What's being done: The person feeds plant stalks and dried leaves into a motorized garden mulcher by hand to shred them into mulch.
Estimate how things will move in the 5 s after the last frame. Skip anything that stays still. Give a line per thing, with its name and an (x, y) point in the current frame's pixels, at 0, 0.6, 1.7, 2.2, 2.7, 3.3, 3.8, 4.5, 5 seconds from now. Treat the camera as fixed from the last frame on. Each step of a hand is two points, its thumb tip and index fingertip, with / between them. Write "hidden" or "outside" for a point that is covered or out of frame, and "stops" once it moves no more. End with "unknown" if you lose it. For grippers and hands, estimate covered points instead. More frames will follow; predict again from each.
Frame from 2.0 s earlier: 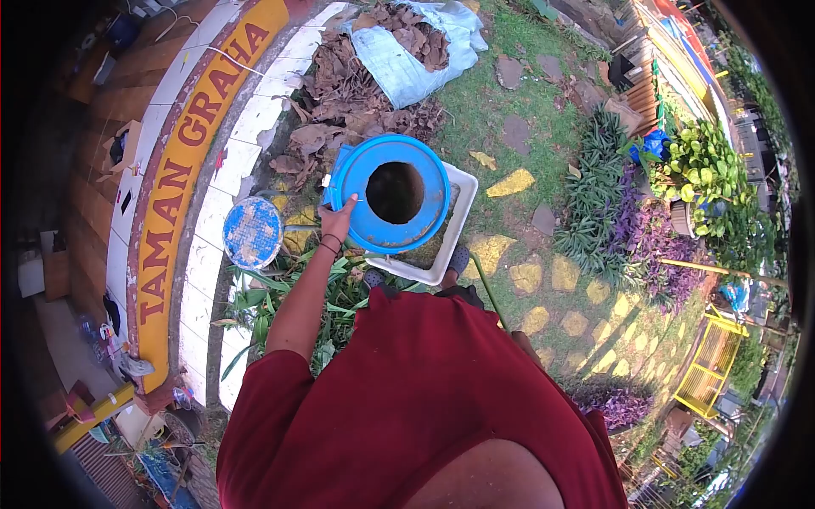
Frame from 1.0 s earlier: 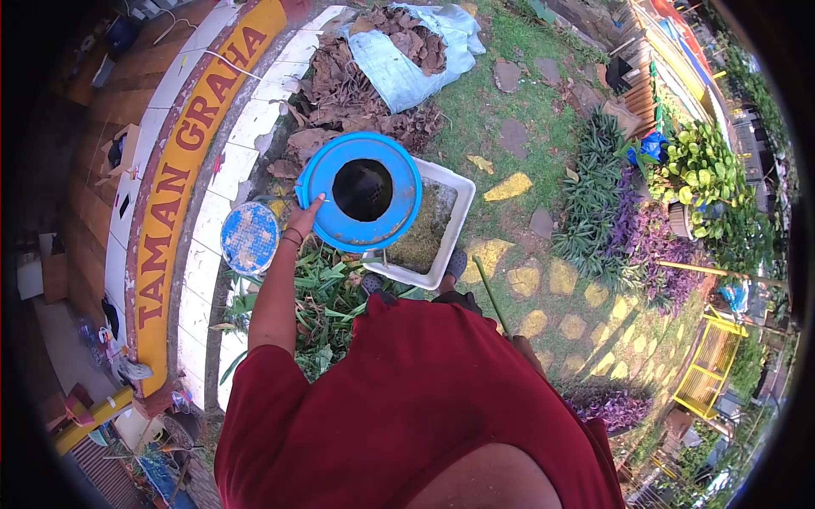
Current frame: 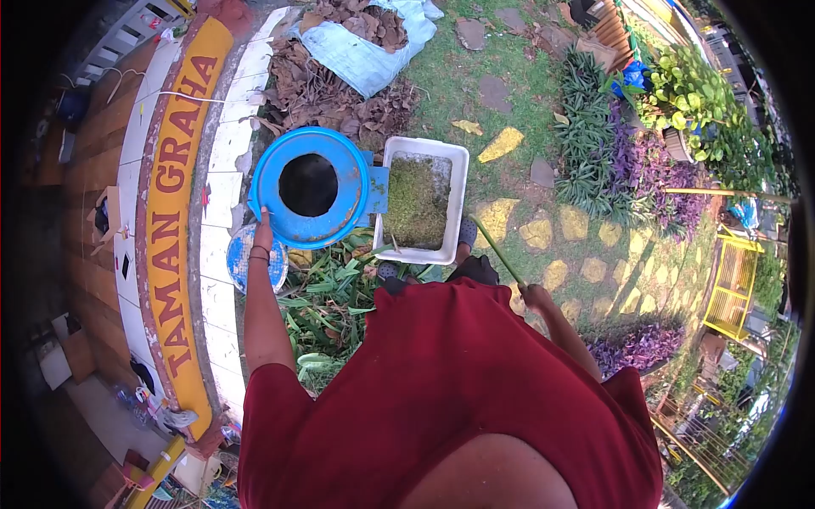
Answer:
blue garden mulcher: (315, 187) (310, 199) (312, 203) (311, 204) (309, 203) (308, 203) (319, 200) stops
long green plant stalk: (503, 258) (486, 202) (443, 176) (450, 171) (446, 203) (452, 190) (460, 188) (453, 109) (448, 110)
left hand: (264, 204)/(262, 217) (294, 231)/(298, 240) (296, 231)/(297, 241) (296, 234)/(301, 249) (297, 230)/(301, 243) (299, 229)/(301, 243) (366, 258)/(374, 255) (403, 119)/(407, 125) (372, 97)/(370, 110)
right hand: (519, 284)/(526, 297) (481, 204)/(486, 205) (444, 177)/(449, 176) (450, 175)/(454, 175) (446, 205)/(449, 206) (444, 189)/(447, 188) (467, 200)/(472, 204) (444, 104)/(445, 114) (446, 112)/(449, 119)

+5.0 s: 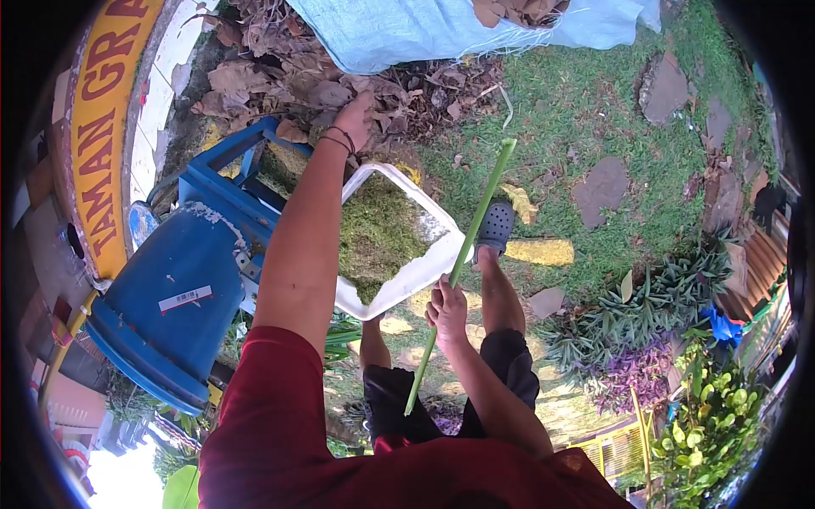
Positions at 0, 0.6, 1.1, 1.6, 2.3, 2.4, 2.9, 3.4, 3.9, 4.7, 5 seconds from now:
long green plant stalk: (458, 270) (463, 253) (486, 291) (465, 353) (402, 383) (410, 382) (443, 358) (460, 315) (471, 273) stops
bunch of gray-brown dried leaves: (334, 92) (356, 107) (235, 177) hidden (133, 363) (130, 377) hidden hidden hidden hidden hidden
handful of leaf scraps and twigs: hidden hidden hidden hidden hidden hidden hidden (414, 92) (414, 92) (423, 107) (385, 172)
left hand: (372, 89)/(367, 99) (372, 121)/(368, 121) (253, 220)/(257, 200) unknown
right hand: (447, 276)/(440, 291) (455, 256)/(448, 267) (472, 297)/(468, 306) (454, 348)/(446, 351) (387, 380)/(389, 377) (393, 378)/(394, 376) (437, 342)/(430, 341) (452, 311)/(445, 319) (459, 281)/(453, 291) (465, 270)/(458, 280) (466, 265)/(459, 276)

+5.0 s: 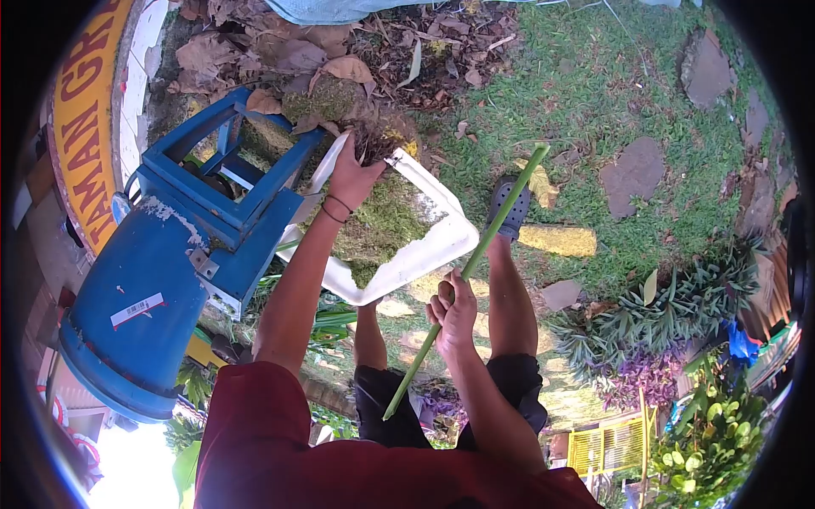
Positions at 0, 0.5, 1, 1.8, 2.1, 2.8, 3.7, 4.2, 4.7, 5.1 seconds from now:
long green plant stalk: (463, 277) (455, 279) (456, 270) (443, 267) (443, 274) (516, 366) (326, 474) (270, 501) (368, 361) (430, 325)
handful of leaf scraps and twigs: (373, 143) (401, 204) stops
small bunch of dried leaves: hidden (300, 56) (300, 56) (318, 67) (312, 71) (59, 312) (102, 409) hidden hidden hidden
left hand: (385, 161)/(364, 133) (365, 159)/(340, 127) (248, 94)/(276, 86) (329, 73)/(311, 77) (312, 81)/(305, 89) (46, 249)/(43, 259) (93, 384)/(90, 386) (89, 388)/(92, 366) (156, 370)/(160, 323) (260, 92)/(247, 92)
right hand: (459, 270)/(449, 283) (453, 267)/(443, 279) (450, 263)/(442, 277) (439, 262)/(432, 277) (442, 260)/(435, 277) (511, 359)/(493, 356) (324, 474)/(305, 453) (260, 492)/(266, 482) (359, 366)/(349, 363) (412, 339)/(410, 349)

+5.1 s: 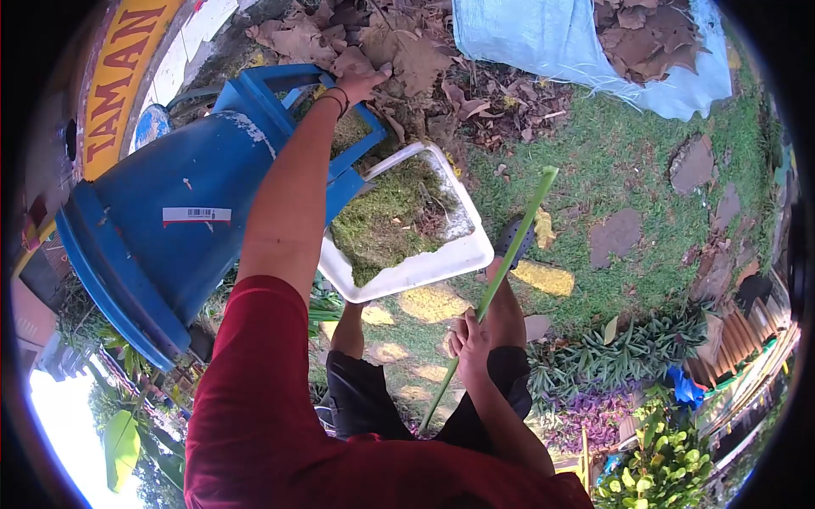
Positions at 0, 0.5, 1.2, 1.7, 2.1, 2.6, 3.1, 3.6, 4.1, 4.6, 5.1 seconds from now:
long green plant stalk: (486, 303) (513, 263) (497, 292) (534, 334) (529, 479) hidden hidden hidden hidden outside outside
large bunch of dried brown leaves: (405, 48) (428, 52) (394, 38) (309, 31) hidden (40, 333) (63, 400) (74, 421) (74, 360) (51, 338) (77, 259)
left hand: (396, 78)/(364, 70) (424, 43)/(404, 36) (392, 42)/(382, 53) (250, 66)/(269, 62) unknown
right hand: (470, 312)/(463, 323) (485, 294)/(482, 305) (480, 302)/(474, 314) (512, 349)/(502, 340) (502, 478)/(488, 477) outside unknown

